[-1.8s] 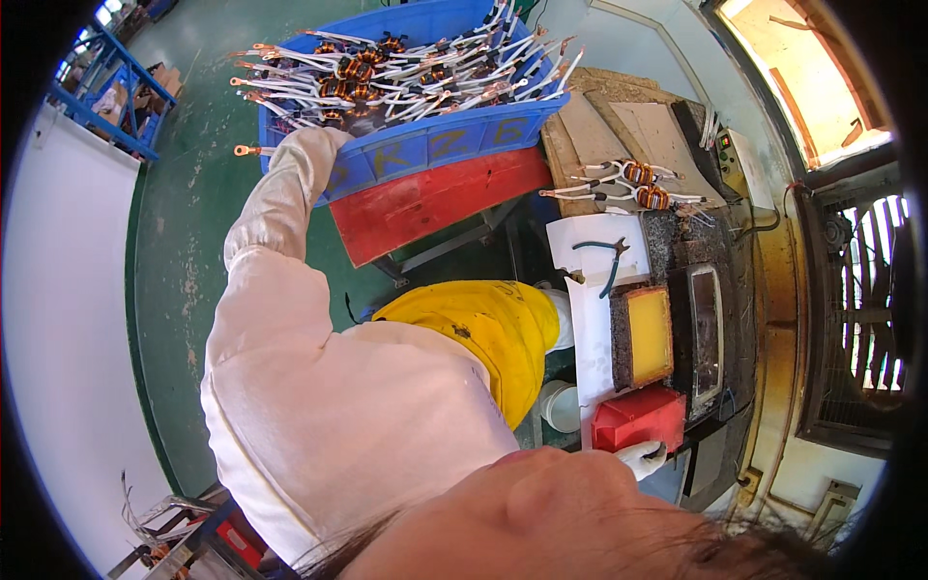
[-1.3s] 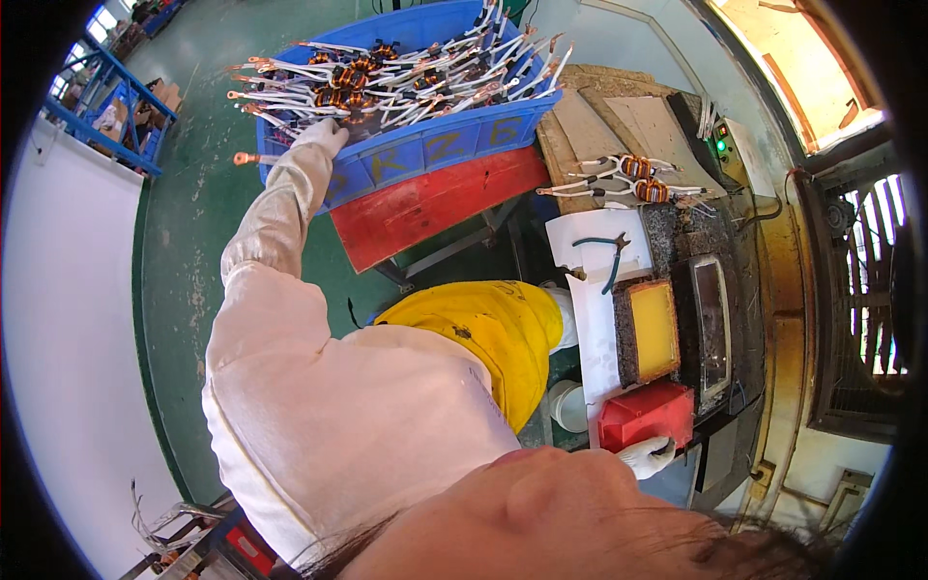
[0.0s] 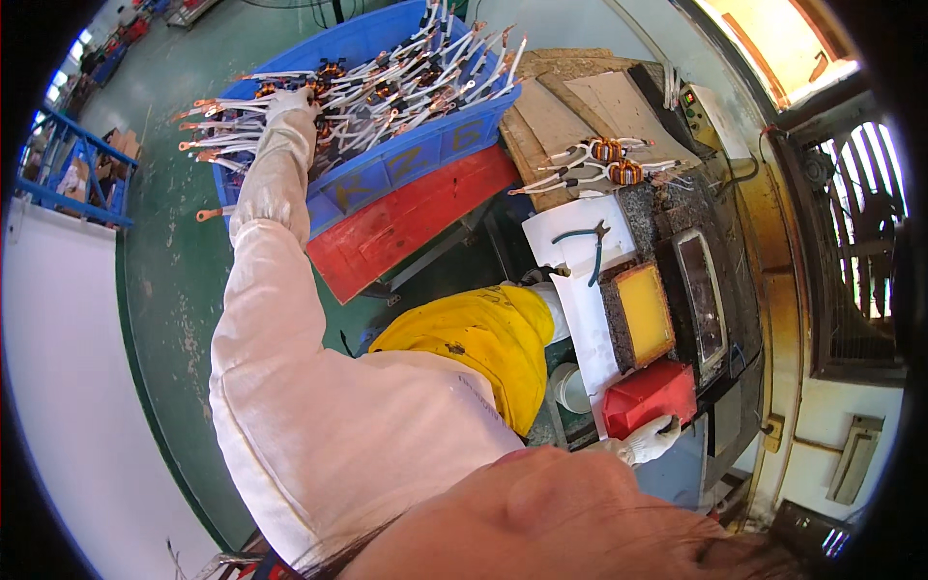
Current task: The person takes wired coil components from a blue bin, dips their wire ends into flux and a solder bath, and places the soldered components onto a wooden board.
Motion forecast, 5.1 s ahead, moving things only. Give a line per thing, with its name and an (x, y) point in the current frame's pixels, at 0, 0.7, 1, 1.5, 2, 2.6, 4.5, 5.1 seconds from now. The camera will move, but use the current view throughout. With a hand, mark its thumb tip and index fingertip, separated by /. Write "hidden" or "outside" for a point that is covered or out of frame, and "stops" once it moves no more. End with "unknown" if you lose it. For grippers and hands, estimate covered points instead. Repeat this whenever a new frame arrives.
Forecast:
copper coil with white wire leads: (302, 97) (397, 56) (537, 249) (550, 325) (584, 353) (575, 363) (592, 376) (600, 390)
left hand: (315, 109)/(306, 96) (407, 61)/(405, 43) (536, 263)/(526, 256) (557, 334)/(560, 328) (539, 335)/(553, 323) (559, 237)/(575, 264) (579, 275)/(586, 286) (579, 301)/(585, 319)
right hand: (673, 415)/(679, 416) (681, 387)/(689, 378) (577, 328)/(609, 286) (535, 340)/(576, 312) (570, 357)/(589, 348) (549, 362)/(583, 351) (577, 365)/(606, 366) (580, 381)/(610, 379)

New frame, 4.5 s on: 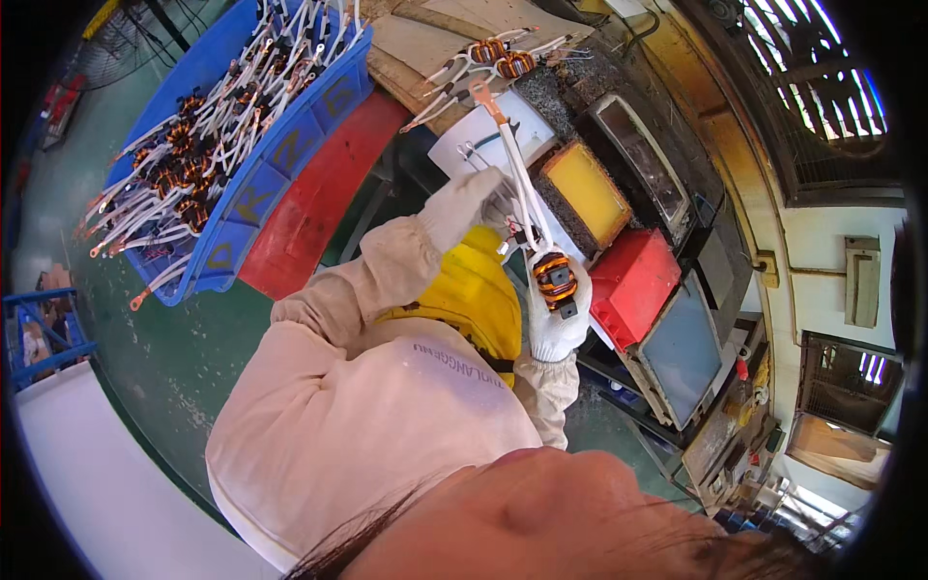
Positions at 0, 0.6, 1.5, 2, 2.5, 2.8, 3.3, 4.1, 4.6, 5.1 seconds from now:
copper coil with white wire leads: (554, 278) (569, 288) (578, 304) (642, 309) (652, 297) (647, 291) (646, 286) stops
left hand: (500, 183)/(514, 191) (512, 208)/(526, 223) (476, 228)/(481, 205) (477, 214)/(477, 173) (549, 282)/(560, 265) (615, 272)/(643, 251) (613, 263)/(639, 247) (607, 264)/(636, 244) stops
right hand: (534, 272)/(565, 263) (545, 287)/(575, 274) (563, 314)/(591, 292) (625, 314)/(644, 304) (640, 306)/(662, 299) (635, 303)/(659, 294) (636, 295)/(658, 284) stops

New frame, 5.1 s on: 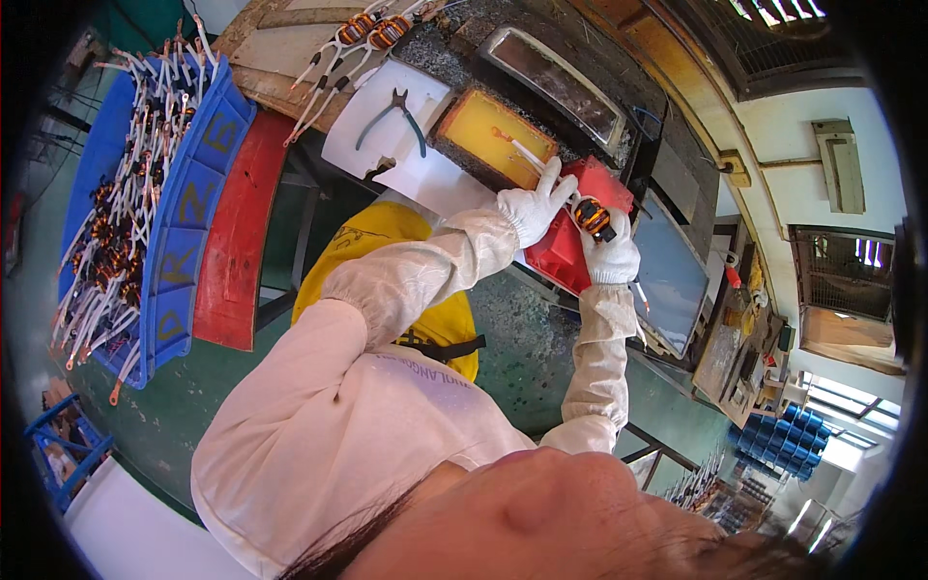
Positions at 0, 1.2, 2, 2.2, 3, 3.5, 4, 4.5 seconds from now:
copper coil with white wire leads: (592, 216) (616, 184) (620, 173) (621, 174) (622, 172) (621, 171) (629, 174) (629, 169)
left hand: (542, 213)/(568, 179) (312, 203)/(315, 187) (265, 218)/(256, 197) unknown
right hand: (587, 230)/(606, 211) (608, 196)/(626, 191) (613, 184)/(632, 181) (615, 184)/(633, 182) (618, 181)/(631, 184) (621, 179)/(632, 179) stops

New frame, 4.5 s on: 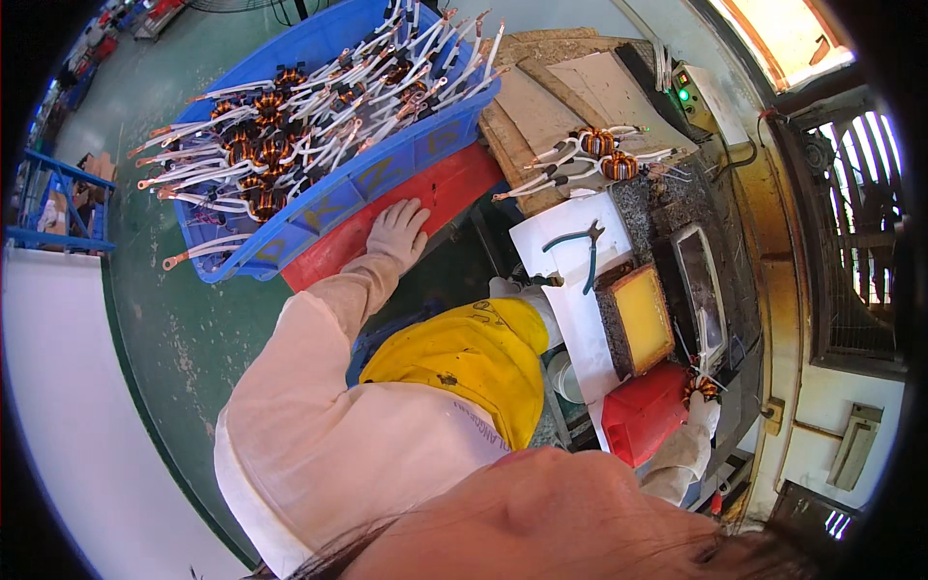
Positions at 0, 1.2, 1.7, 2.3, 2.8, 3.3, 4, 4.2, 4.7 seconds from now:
copper coil with white wire leads: (705, 387) (700, 390) (700, 388) (700, 388) (698, 388) (697, 392) (688, 396) stops
right hand: (699, 394)/(703, 397) (694, 395)/(699, 399) (692, 395)/(700, 399) (692, 395)/(701, 398) (694, 397)/(699, 398) (691, 397)/(697, 399) (680, 399)/(695, 402) stops

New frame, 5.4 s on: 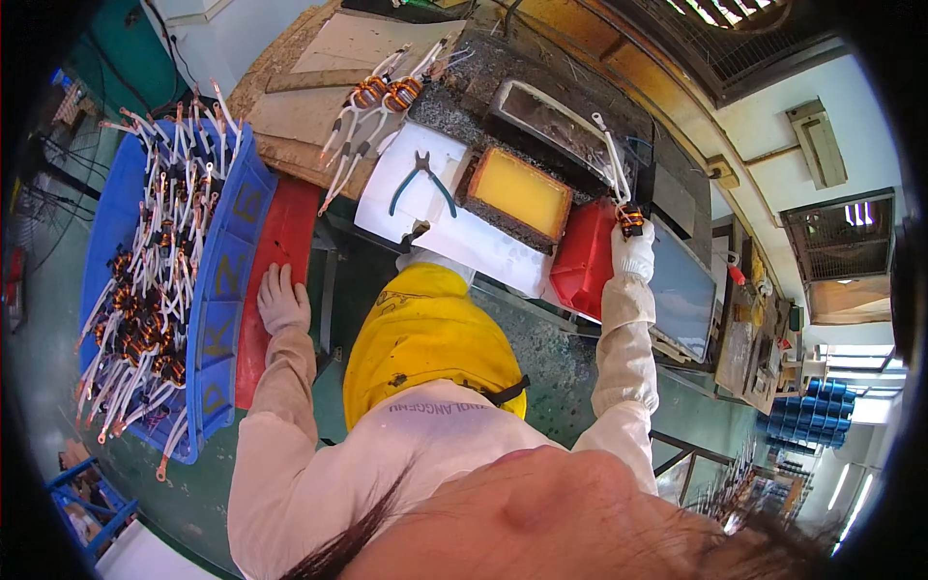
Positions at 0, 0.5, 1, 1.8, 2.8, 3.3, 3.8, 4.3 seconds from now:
copper coil with white wire leads: (629, 219) (631, 218) (632, 218) (650, 221) (633, 226) (648, 233) (634, 232) (637, 237)

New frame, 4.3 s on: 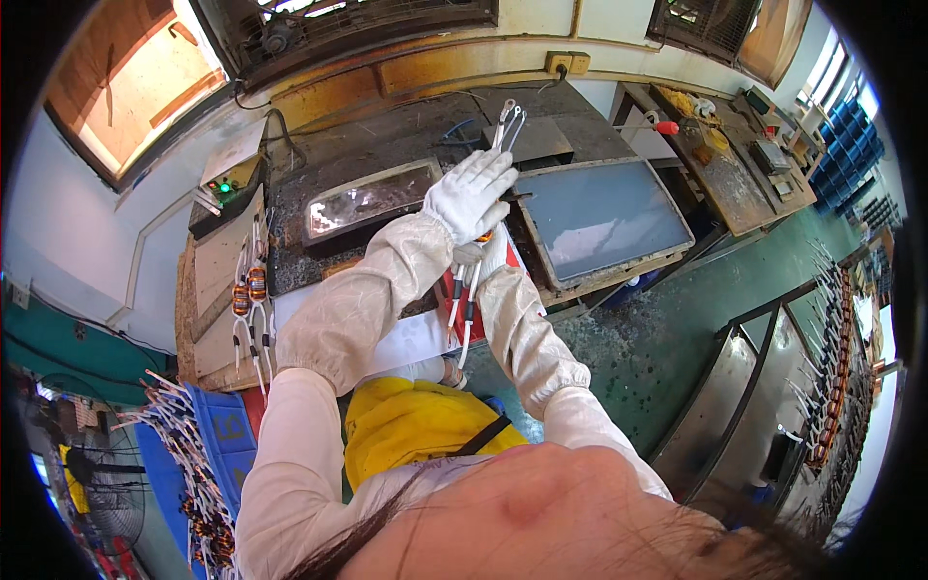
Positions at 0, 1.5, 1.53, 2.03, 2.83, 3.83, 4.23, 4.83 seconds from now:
copper coil with white wire leads: (483, 223) (488, 214) (489, 213) (483, 221) (407, 185) (214, 335) (230, 309) (236, 313)
left hand: (500, 207)/(513, 176) (500, 205)/(490, 159) (503, 208)/(496, 158) (502, 228)/(511, 189) (421, 199)/(408, 189) (227, 337)/(215, 338) (240, 311)/(229, 315) (249, 316)/(227, 315)
right hand: (498, 208)/(470, 222) (499, 210)/(469, 202) (500, 209)/(472, 199) (499, 209)/(474, 196) (461, 210)/(430, 217) (465, 210)/(444, 214) stops

